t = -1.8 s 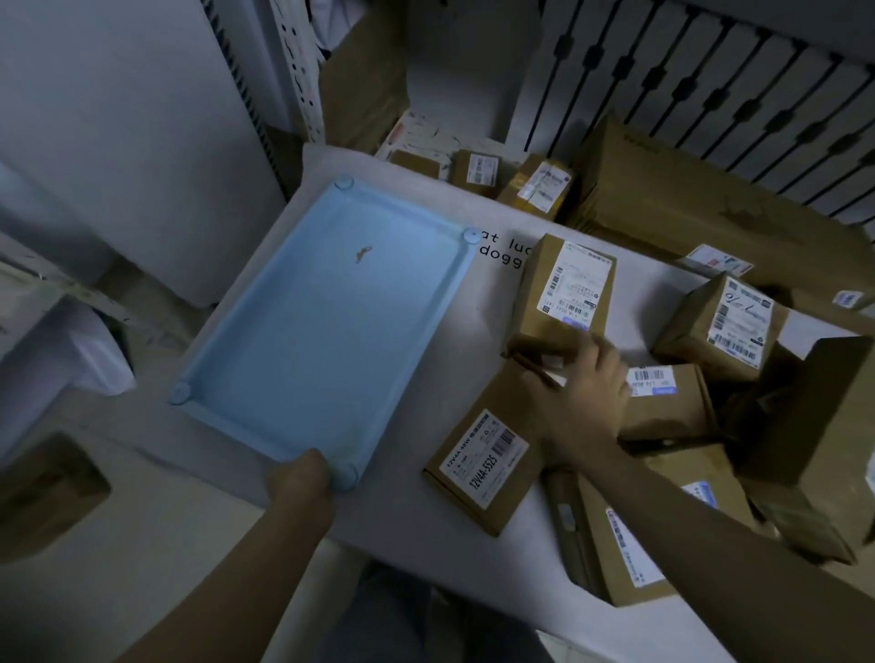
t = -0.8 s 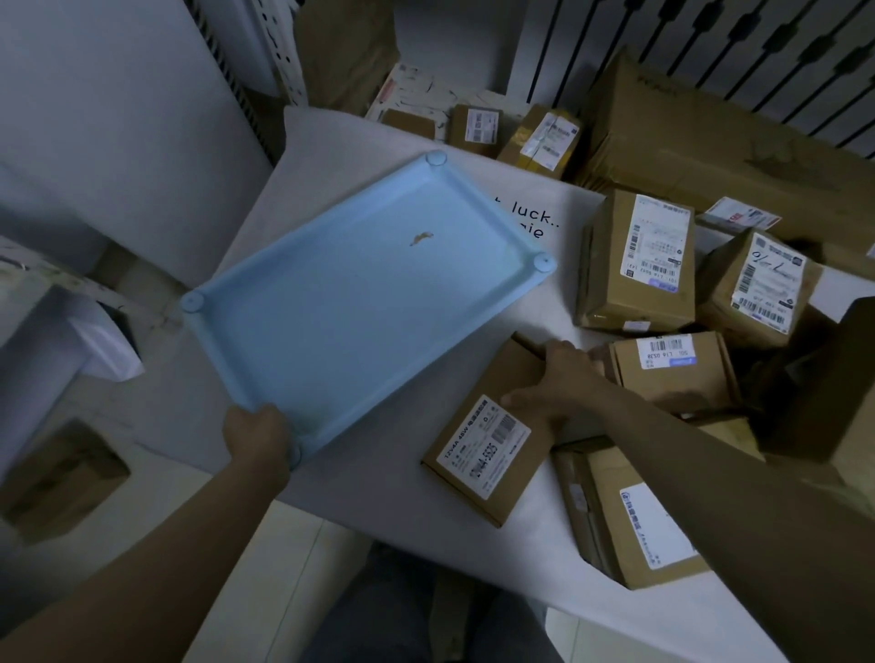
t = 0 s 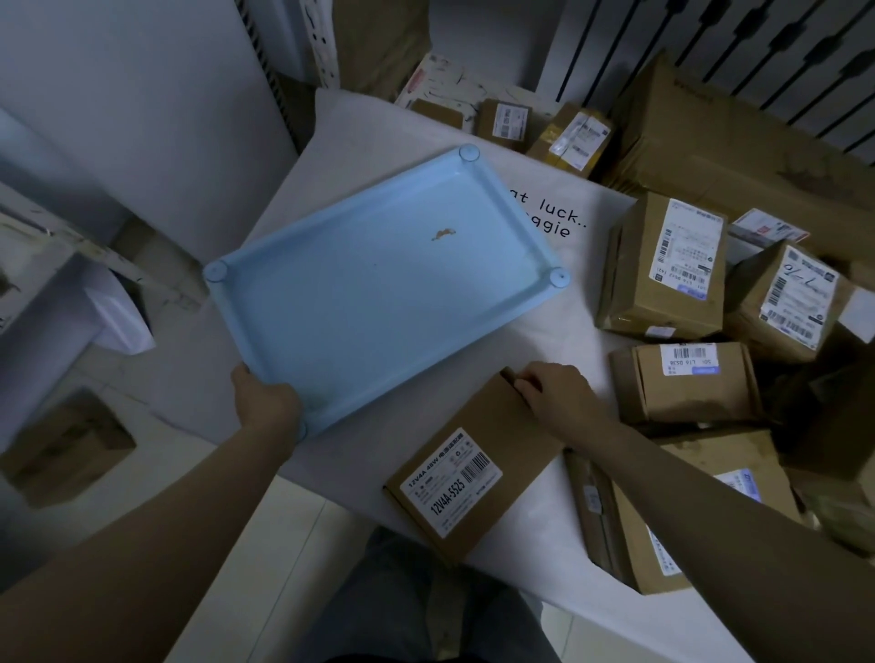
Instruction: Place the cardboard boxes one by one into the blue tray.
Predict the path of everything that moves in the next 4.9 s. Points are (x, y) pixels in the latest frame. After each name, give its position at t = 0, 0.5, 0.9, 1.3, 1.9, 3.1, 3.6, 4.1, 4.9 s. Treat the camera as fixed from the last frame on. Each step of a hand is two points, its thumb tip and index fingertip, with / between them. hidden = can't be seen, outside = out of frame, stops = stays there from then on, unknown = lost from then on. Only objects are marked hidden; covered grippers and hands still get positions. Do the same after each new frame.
light blue plastic tray: (384, 284) (428, 300) (419, 320) (444, 343) (448, 351) stops
flat cardboard box labeled 12V4A-5525: (476, 465) (480, 460) (541, 388) (564, 347) (518, 343) (803, 292) (796, 295) (806, 293) (805, 325)
left hand: (279, 392)/(258, 366) (296, 371)/(278, 328) (270, 347)/(264, 299) (304, 323)/(305, 287) (369, 318)/(334, 290) (821, 262)/(761, 269) (731, 334)/(765, 276) (721, 365)/(748, 260) (721, 346)/(805, 325)
right hand: (517, 376)/(517, 388) (514, 376)/(516, 378) (620, 342)/(601, 357) (653, 336)/(633, 348) (600, 333)/(588, 345) (802, 387)/(859, 321) outside outside outside

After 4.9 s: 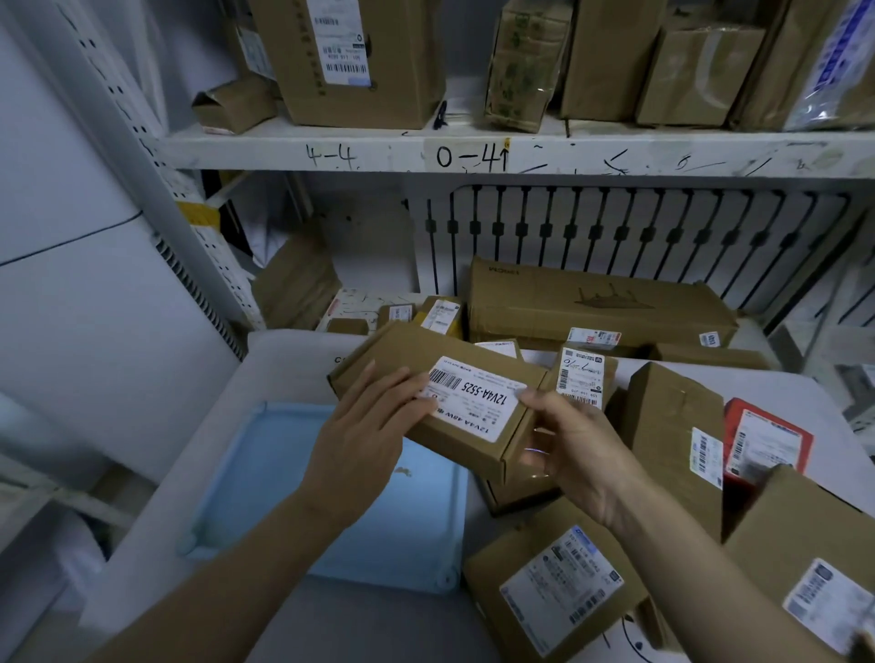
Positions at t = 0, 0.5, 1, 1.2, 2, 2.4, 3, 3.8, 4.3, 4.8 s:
flat cardboard box labeled 12V4A-5525: (440, 396) (439, 418) (344, 448) (300, 486) (261, 475) stops
stained cardboard box with large shipping label: (554, 582) (554, 582) (554, 582) (554, 582) (554, 582) (554, 582) (554, 582) (565, 605) (528, 576) (479, 459)
left hand: (402, 420)/(428, 396) (394, 435)/(353, 422) (311, 465)/(321, 451) (263, 482)/(280, 471) (199, 483)/(195, 480) (224, 444)/(231, 436) (429, 493)/(438, 491) (549, 577)/(527, 599) (495, 504)/(480, 550) (391, 390)/(407, 442)
right hand: (515, 398)/(508, 394) (496, 469)/(504, 421) (391, 456)/(405, 442) (337, 478)/(346, 466) (284, 469)/(300, 463) (325, 471)/(337, 469) (555, 526)/(548, 521) (573, 587)/(579, 600) (555, 555)/(548, 555) (488, 466)/(503, 435)

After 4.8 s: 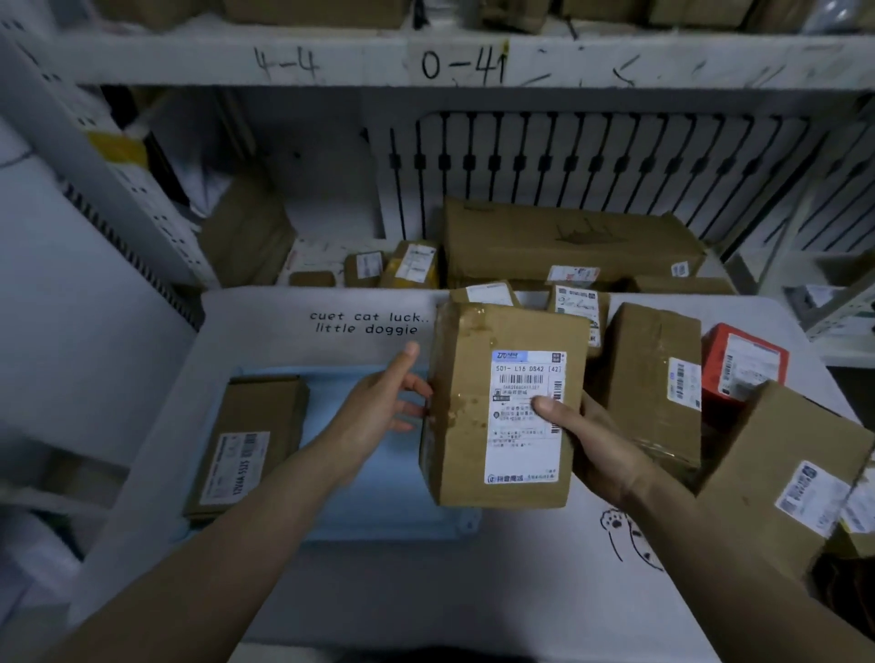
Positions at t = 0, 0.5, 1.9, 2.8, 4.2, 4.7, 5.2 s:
stained cardboard box with large shipping label: (506, 406) (511, 370) (519, 373) (519, 370) (509, 367) (516, 350) (507, 346)
left hand: (413, 342)/(433, 397) (435, 319)/(454, 331) (456, 421)/(436, 303) (511, 438)/(502, 304) (493, 425)/(476, 292) (457, 407)/(436, 301) (457, 401)/(433, 326)
right hand: (529, 413)/(524, 379) (529, 423)/(581, 323) (571, 442)/(594, 332) (533, 432)/(550, 304) (531, 436)/(549, 311) (554, 389)/(611, 312) (566, 369)/(594, 319)

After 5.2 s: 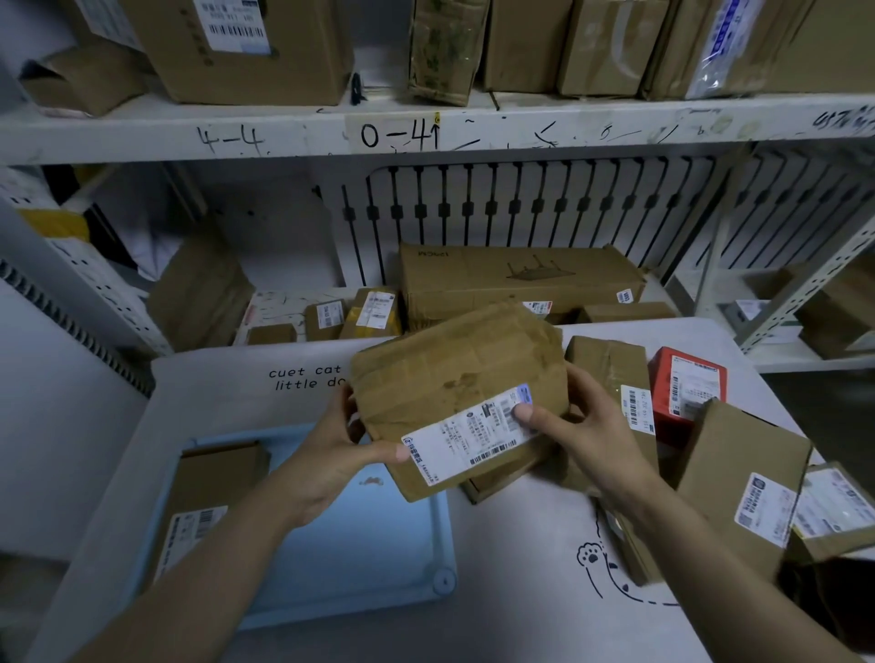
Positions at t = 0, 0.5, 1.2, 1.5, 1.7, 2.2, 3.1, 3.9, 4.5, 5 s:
stained cardboard box with large shipping label: (461, 396) (463, 382) (463, 409) (457, 410) (452, 395) (428, 397) (408, 430) (328, 497) (309, 499) (309, 497)
left hand: (415, 459)/(389, 381) (398, 433)/(404, 410) (400, 414)/(408, 394) (393, 404)/(399, 394) (352, 365)/(380, 378) (353, 387)/(383, 380) (288, 387)/(355, 390) (198, 518)/(215, 523) (188, 501)/(204, 503) (365, 441)/(374, 441)
right hand: (518, 415)/(540, 363) (505, 432)/(552, 333) (516, 381)/(568, 333) (510, 372)/(542, 343) (472, 424)/(533, 321) (468, 462)/(470, 420) (453, 484)/(479, 380) (351, 448)/(360, 480) (330, 459)/(342, 478) (492, 480)/(484, 495)

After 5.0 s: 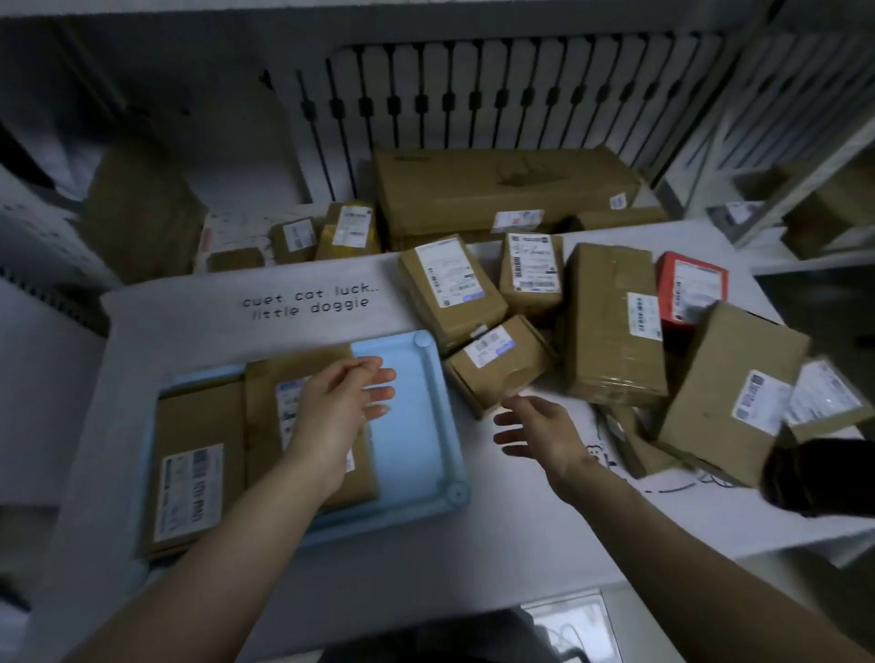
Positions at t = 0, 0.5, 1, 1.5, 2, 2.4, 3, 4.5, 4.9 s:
long taped cardboard box with small label: (615, 321) (615, 321) (613, 321) (626, 321) (526, 351) (509, 355) (554, 310) (571, 348) (570, 339)
left hand: (372, 366)/(383, 366) (561, 378)/(553, 379) (600, 353)/(585, 358) (613, 377)/(552, 356) (512, 360)/(484, 310) (461, 407)/(446, 319) (540, 353)/(474, 254) (576, 396)/(568, 313) (547, 386)/(532, 309)
right hand: (506, 396)/(497, 412) (661, 391)/(665, 385) (635, 359)/(642, 360) (648, 340)/(633, 340) (555, 395)/(553, 345) (524, 427)/(531, 362) (620, 368)/(633, 294) (616, 391)/(605, 290) (612, 384)/(623, 291)

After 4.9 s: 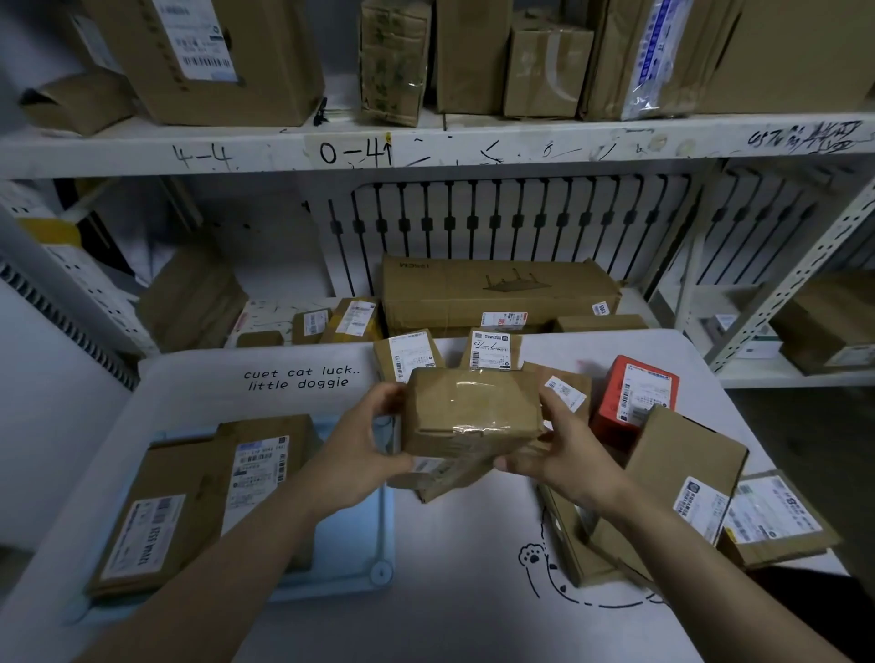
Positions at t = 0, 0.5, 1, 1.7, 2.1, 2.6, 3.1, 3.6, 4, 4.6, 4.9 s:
long taped cardboard box with small label: (469, 421) (452, 429) (448, 410) (458, 428) (451, 431) (461, 429) (448, 418) (446, 441) (443, 427) (455, 421) (451, 426)
left hand: (429, 459)/(420, 390) (408, 468)/(413, 402) (423, 442)/(377, 346) (395, 461)/(380, 397) (391, 472)/(367, 399) (443, 466)/(441, 392) (406, 463)/(396, 392) (404, 450)/(406, 413) (414, 457)/(399, 403) (390, 457)/(409, 415) (394, 455)/(411, 410)
right hand: (495, 465)/(511, 382) (491, 481)/(492, 407) (492, 460)/(500, 398) (515, 452)/(540, 364) (510, 458)/(525, 379) (481, 462)/(478, 369) (486, 457)/(504, 377) (493, 431)/(487, 415) (494, 430)/(488, 416) (499, 435)/(486, 401) (501, 453)/(488, 392)

